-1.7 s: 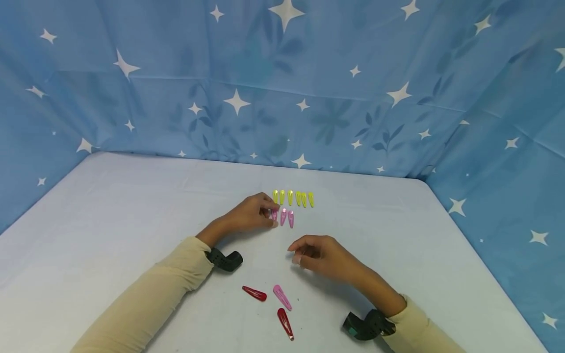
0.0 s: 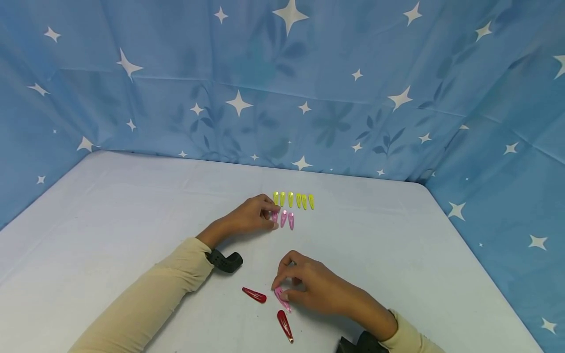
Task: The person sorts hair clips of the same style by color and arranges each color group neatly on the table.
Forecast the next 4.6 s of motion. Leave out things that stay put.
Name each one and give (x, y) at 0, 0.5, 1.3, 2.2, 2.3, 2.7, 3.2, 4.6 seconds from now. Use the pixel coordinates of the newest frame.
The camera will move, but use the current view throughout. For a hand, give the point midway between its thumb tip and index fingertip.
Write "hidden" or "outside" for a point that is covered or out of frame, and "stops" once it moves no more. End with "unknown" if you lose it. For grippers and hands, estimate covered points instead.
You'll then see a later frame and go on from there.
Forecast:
pink hair clip: (282, 298) (282, 289) (288, 276) (293, 249) (293, 245) (299, 231) (302, 224) (300, 220)
right hand: (281, 296) (282, 286) (286, 273) (294, 244) (296, 241) (302, 228) (306, 219) (306, 216)

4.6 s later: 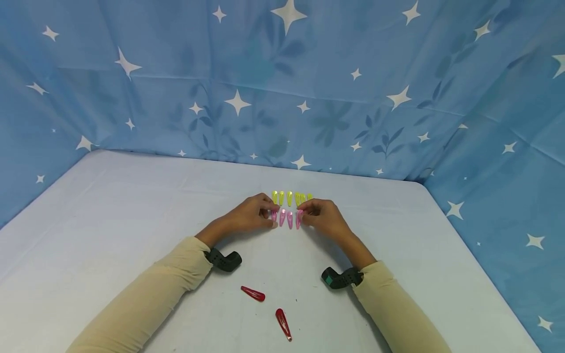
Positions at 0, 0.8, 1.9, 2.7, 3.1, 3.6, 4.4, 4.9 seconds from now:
left hand: (282, 217) (282, 217) (280, 215) (284, 227) (281, 250) (276, 287) (265, 299) (264, 300)
right hand: (304, 215) (304, 216) (307, 214) (305, 238) (297, 261) (288, 284) (280, 312) (285, 313)

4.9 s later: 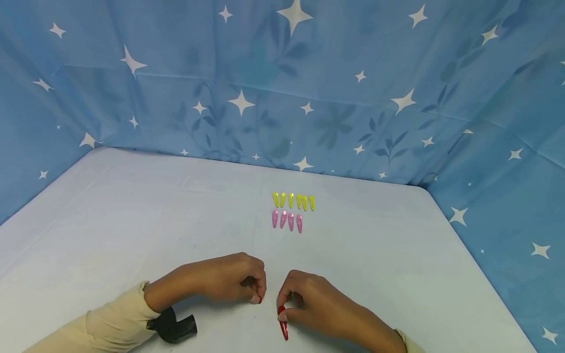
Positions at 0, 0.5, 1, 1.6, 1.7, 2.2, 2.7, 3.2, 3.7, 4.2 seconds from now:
red hair clip: (259, 298) (260, 281) (249, 274) (267, 264) (267, 261) (268, 255) (270, 243) (270, 241) (271, 243) hidden
red hair clip: (283, 323) (286, 310) (290, 289) (289, 266) (290, 264) (292, 252) (286, 244) (285, 240) (283, 243) hidden
left hand: (262, 303) (265, 287) (260, 273) (275, 262) (276, 259) (275, 252) (276, 241) stops
right hand: (283, 316) (283, 305) (288, 283) (290, 260) (290, 258) (292, 247) (289, 240) (287, 236) (285, 237) unknown

